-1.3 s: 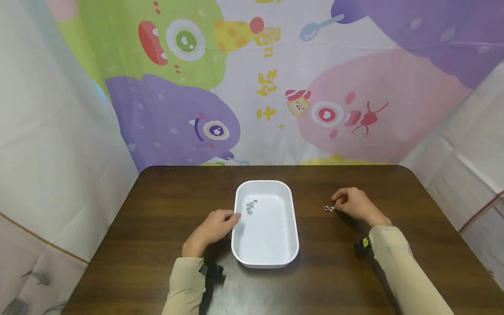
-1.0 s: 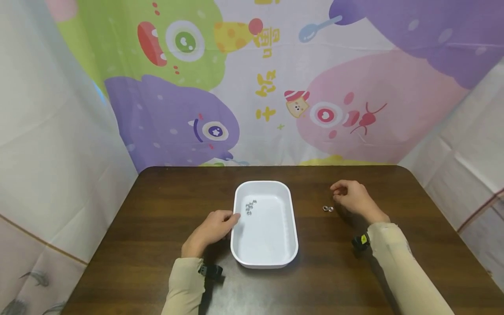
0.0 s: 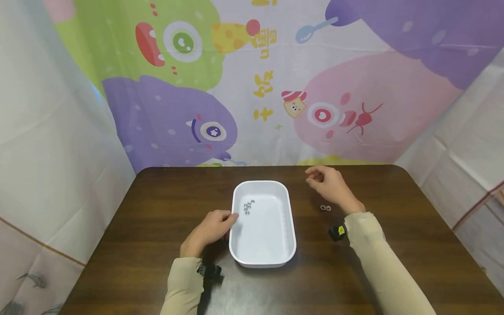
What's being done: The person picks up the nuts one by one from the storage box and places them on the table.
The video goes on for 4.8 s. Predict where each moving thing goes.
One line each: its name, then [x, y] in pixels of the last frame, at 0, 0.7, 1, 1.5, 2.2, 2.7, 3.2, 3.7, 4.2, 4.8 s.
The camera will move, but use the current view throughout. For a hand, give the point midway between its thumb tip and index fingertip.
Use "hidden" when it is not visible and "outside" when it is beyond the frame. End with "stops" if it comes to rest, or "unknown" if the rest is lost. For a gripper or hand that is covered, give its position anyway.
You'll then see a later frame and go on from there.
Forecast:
right hand: [302, 176] [286, 175] [280, 176] [271, 179] [263, 181] [258, 183] [251, 186] [248, 191] [246, 201] [246, 208]

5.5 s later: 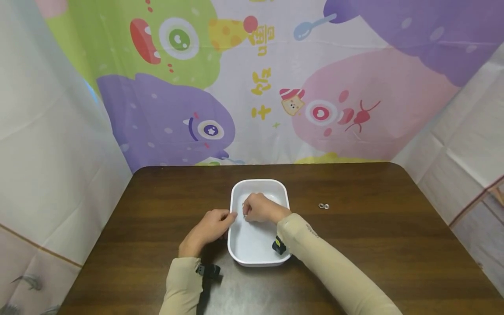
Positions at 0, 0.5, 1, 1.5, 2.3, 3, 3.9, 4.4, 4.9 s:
small silver hex nut: [245, 216] [247, 211] [252, 205] [257, 198] [274, 194] [286, 194] [304, 194] [315, 196] [322, 198]
right hand: [245, 214] [247, 210] [251, 202] [256, 197] [270, 192] [282, 193] [300, 193] [311, 195] [317, 196]

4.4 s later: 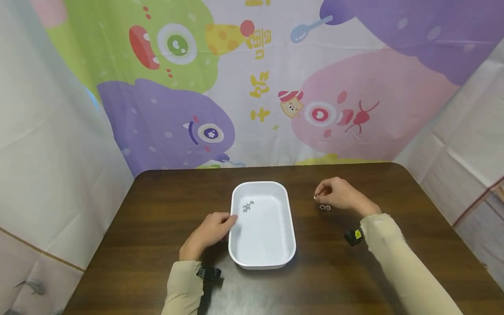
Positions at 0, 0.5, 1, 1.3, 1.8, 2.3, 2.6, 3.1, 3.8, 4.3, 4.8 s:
small silver hex nut: [316, 198] [322, 200] [328, 202] [332, 205] stops
right hand: [311, 196] [318, 198] [324, 200] [327, 203] stops

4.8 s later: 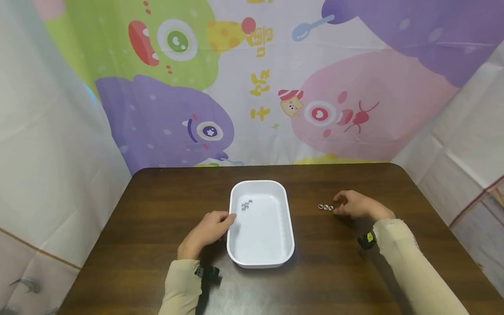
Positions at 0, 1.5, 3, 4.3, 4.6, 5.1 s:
right hand: [328, 204] [307, 182] [281, 180] [262, 180] [259, 181] [250, 186]

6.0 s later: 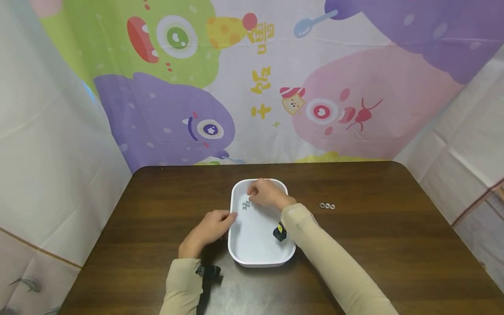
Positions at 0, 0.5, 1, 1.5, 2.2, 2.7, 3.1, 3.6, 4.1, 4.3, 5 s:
small silver hex nut: [251, 200] [252, 200] [252, 202] [255, 203] [265, 195] [288, 187] [313, 184] [330, 187] [334, 193] [335, 195] [337, 205]
right hand: [248, 195] [249, 198] [251, 201] [253, 201] [262, 194] [285, 185] [309, 184] [325, 187] [329, 192] [329, 194] [330, 203]

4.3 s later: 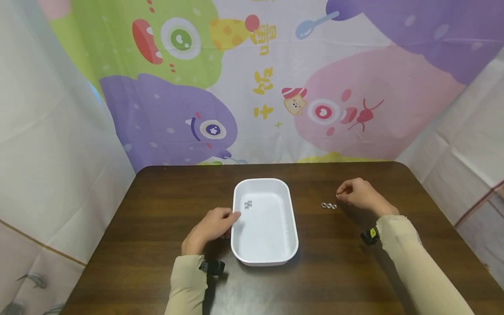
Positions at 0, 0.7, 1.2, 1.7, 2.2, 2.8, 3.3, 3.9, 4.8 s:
small silver hex nut: [337, 195] [339, 205] [339, 206] [339, 207] [339, 207] [339, 207] [339, 207] [339, 207] hidden
right hand: [331, 194] [332, 203] [333, 204] [331, 205] [331, 201] [328, 190] [319, 179] [296, 173] [277, 172]

